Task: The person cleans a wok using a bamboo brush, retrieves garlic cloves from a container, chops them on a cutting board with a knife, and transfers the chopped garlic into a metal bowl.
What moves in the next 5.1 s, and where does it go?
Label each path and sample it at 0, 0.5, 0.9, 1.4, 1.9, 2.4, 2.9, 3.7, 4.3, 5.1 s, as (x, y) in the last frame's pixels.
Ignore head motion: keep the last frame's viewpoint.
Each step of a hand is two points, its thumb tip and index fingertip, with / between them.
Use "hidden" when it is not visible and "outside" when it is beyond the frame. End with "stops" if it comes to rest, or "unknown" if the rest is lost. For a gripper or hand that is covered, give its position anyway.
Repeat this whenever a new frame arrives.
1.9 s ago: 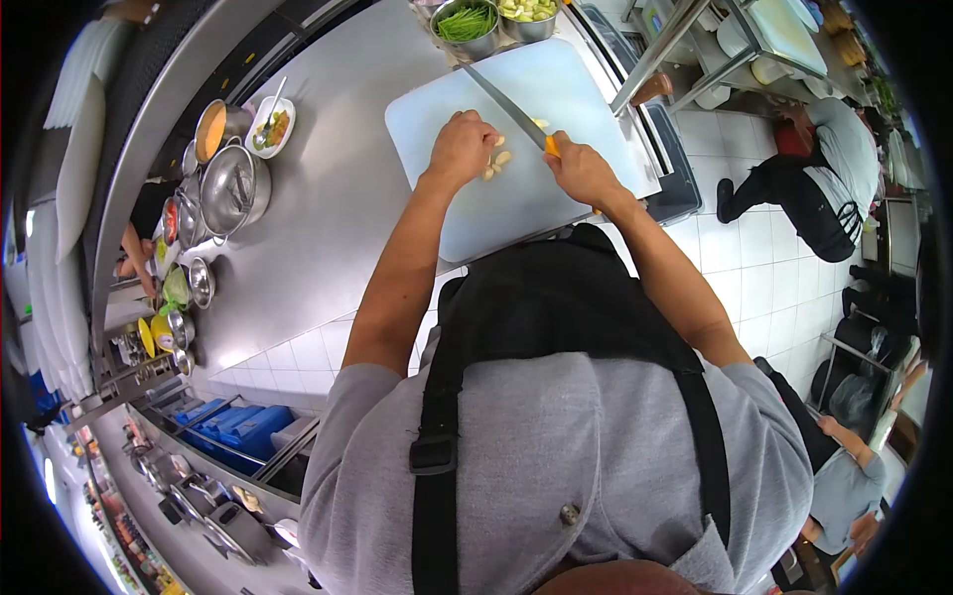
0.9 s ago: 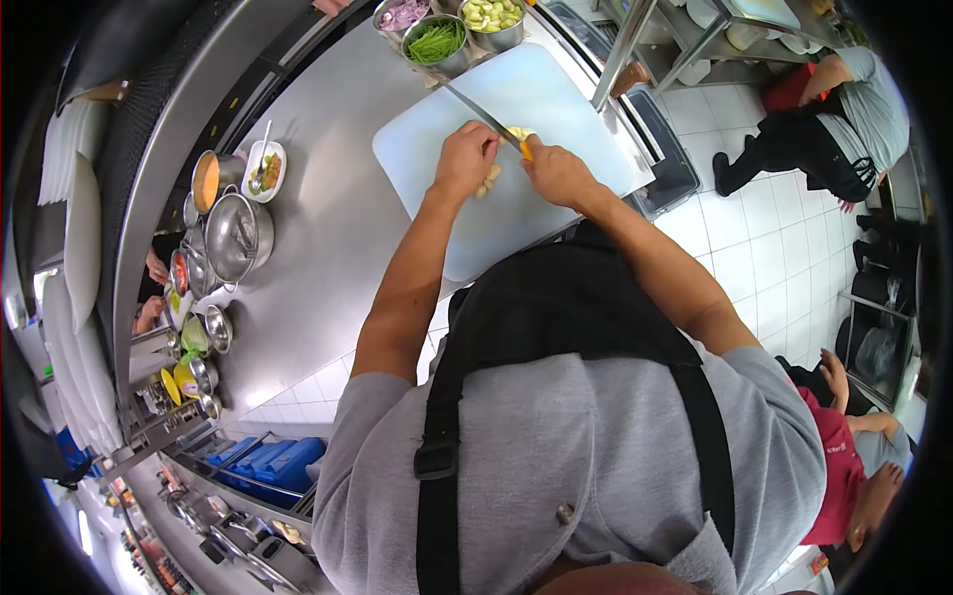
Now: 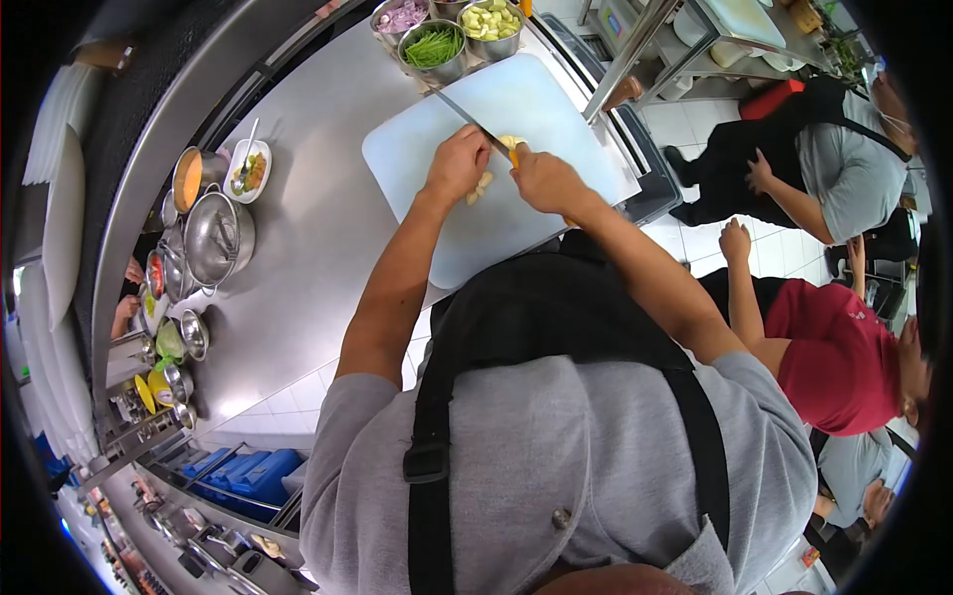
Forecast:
garlic pieces: (485, 177) (485, 177) (484, 180) (483, 179) (478, 180) (487, 177) (487, 177) (483, 179) (484, 179) (508, 143)
left hand: (487, 151)/(484, 149) (485, 151)/(485, 148) (484, 152)/(484, 148) (483, 152)/(483, 149) (470, 154)/(471, 146) (485, 157)/(487, 148) (480, 155)/(482, 151) (475, 155)/(479, 153) (479, 155)/(479, 152) (483, 172)/(478, 168)

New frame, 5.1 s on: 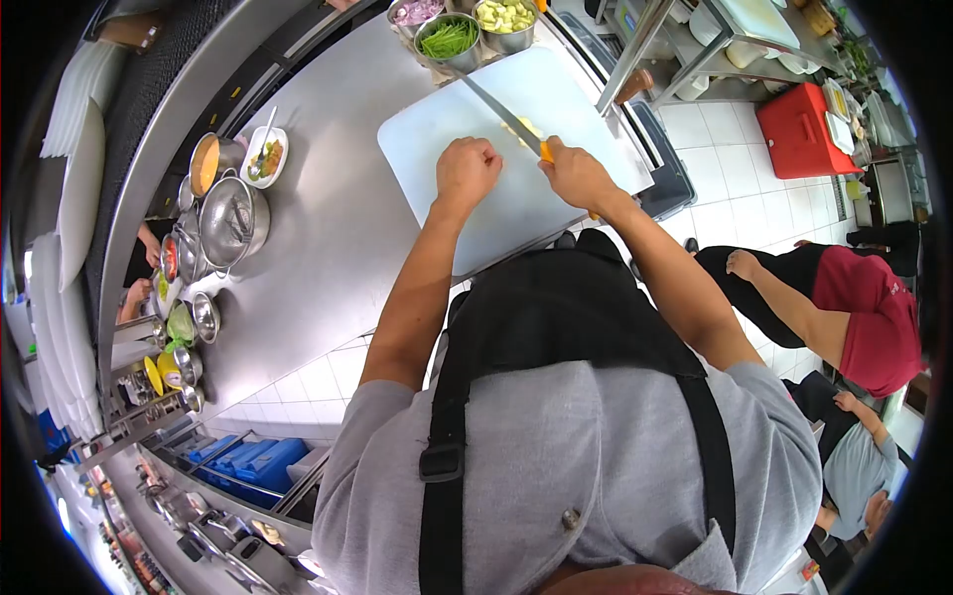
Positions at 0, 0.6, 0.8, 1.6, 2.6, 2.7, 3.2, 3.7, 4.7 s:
chef's knife with orange handle: (521, 129) (521, 127) (504, 142) (514, 133) (507, 133) (508, 134) (504, 131) (502, 132) (494, 137)
garlic pieces: (523, 131) (523, 131) (491, 165) (485, 168) (518, 130) stops
left hand: (496, 160)/(491, 156) (495, 144)/(498, 137) (482, 164)/(482, 157) (473, 146)/(481, 138) (493, 140)/(494, 138) (493, 139)/(493, 138) (492, 142)/(493, 139) (493, 142)/(493, 138) (478, 161)/(482, 156)
right hand: (542, 164)/(554, 153) (543, 163)/(556, 153) (535, 176)/(545, 165) (543, 169)/(554, 159) (533, 170)/(545, 158) (535, 168)/(546, 154) (527, 162)/(537, 147) (528, 164)/(539, 151) (524, 172)/(534, 156)

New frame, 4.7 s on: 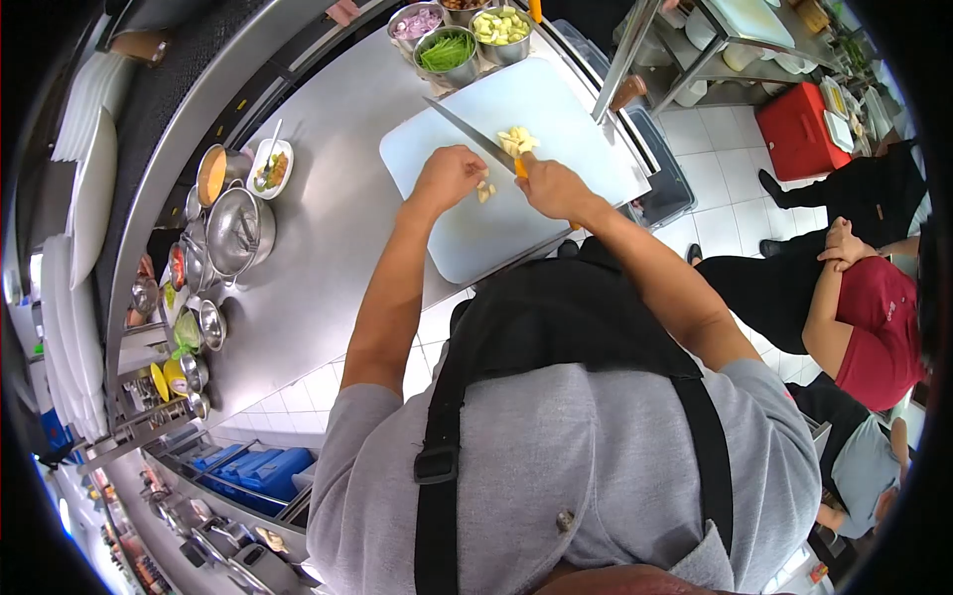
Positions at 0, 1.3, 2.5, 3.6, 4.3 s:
chef's knife with orange handle: (491, 147) (498, 152) (498, 150) (512, 150) (501, 148)
left hand: (476, 171)/(480, 166) (488, 166)/(488, 166) (448, 164)/(448, 158) (492, 163)/(489, 161) (496, 161)/(492, 160)
right hand: (520, 180)/(530, 165) (523, 183)/(533, 169) (521, 183)/(533, 173) (541, 185)/(552, 174) (524, 181)/(535, 168)

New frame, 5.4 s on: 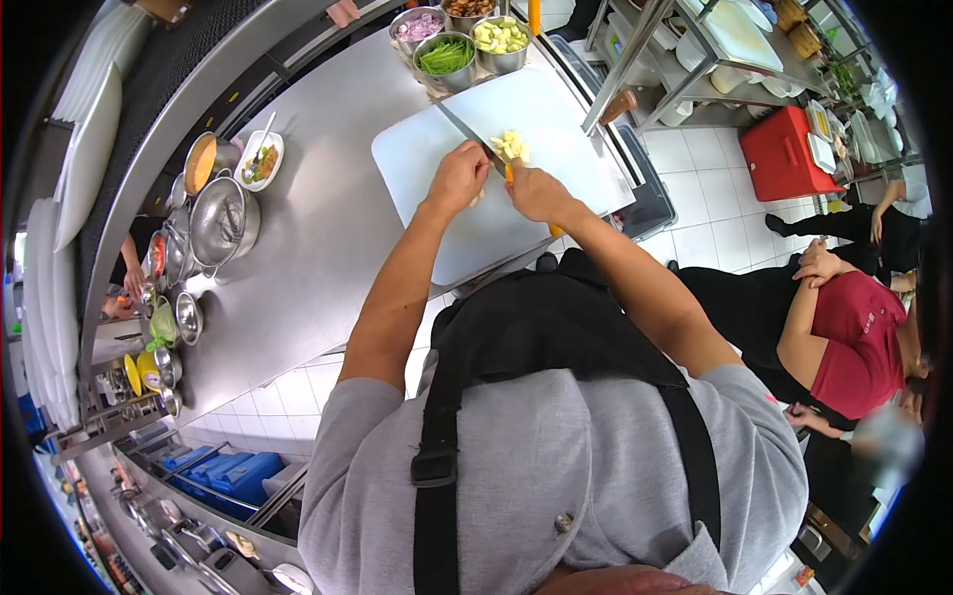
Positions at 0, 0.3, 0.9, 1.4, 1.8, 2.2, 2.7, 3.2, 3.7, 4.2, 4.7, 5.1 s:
left hand: (484, 167)/(482, 166) (484, 167)/(481, 165) (484, 165)/(484, 164) (459, 191)/(462, 184) (483, 165)/(484, 162) (482, 162)/(482, 162) (481, 166)/(482, 164) (448, 139)/(449, 137) (458, 197)/(457, 188) (482, 180)/(476, 175) stops
right hand: (508, 183)/(520, 176) (508, 183)/(519, 175) (504, 177)/(515, 173) (519, 193)/(530, 185) (520, 192)/(530, 180) (518, 184)/(529, 172) (516, 185)/(527, 174) (511, 189)/(521, 176) (521, 199)/(529, 188) (525, 196)/(535, 183) (517, 200)/(526, 185) (514, 196)/(523, 178)

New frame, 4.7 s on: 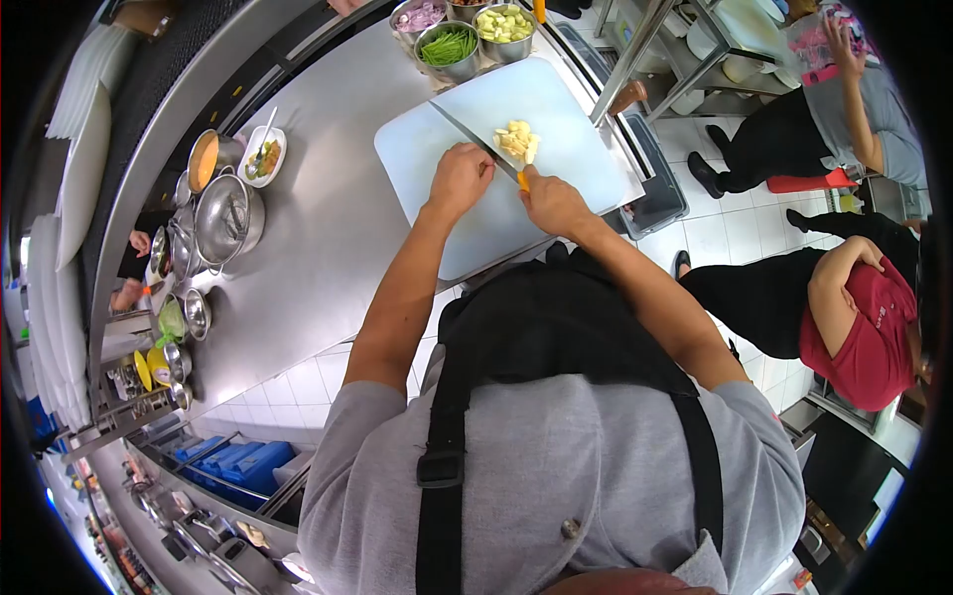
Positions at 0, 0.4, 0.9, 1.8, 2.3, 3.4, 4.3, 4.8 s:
right hand: (523, 193)/(532, 178) (519, 189)/(529, 171) (523, 186)/(529, 170) (517, 188)/(527, 178) (513, 192)/(522, 173) (507, 192)/(520, 180) stops

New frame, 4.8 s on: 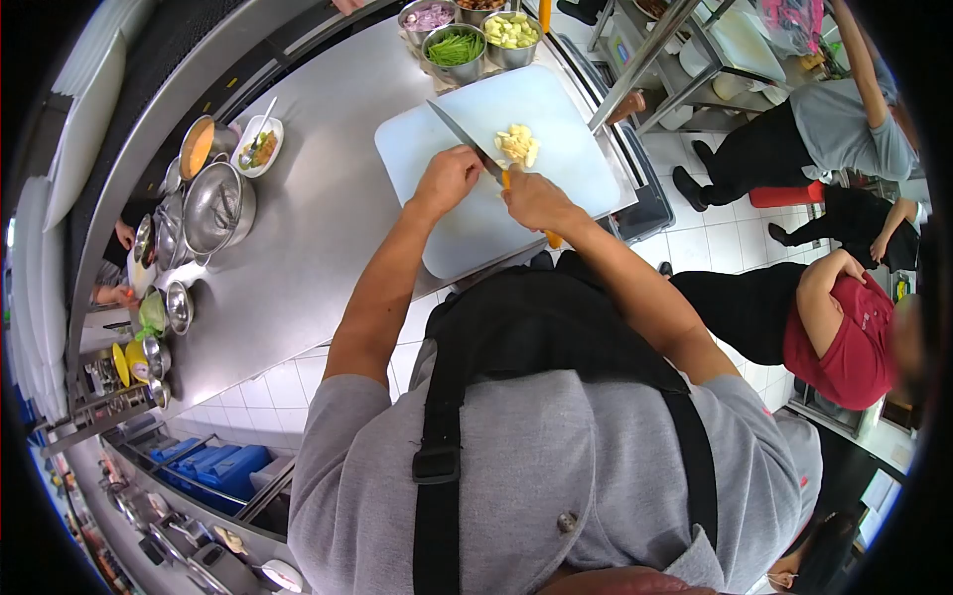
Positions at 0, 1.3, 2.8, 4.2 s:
chef's knife with orange handle: (485, 158) (577, 184) (557, 152) (402, 199)
garlic pieces: (517, 146) (517, 153) (499, 164) (393, 216)
left hand: (477, 170)/(478, 167) (529, 196)/(502, 139) (513, 187)/(471, 146) (187, 331)/(195, 329)
right hand: (508, 188)/(518, 184) (623, 226)/(630, 206) (575, 196)/(575, 175) (349, 319)/(342, 312)

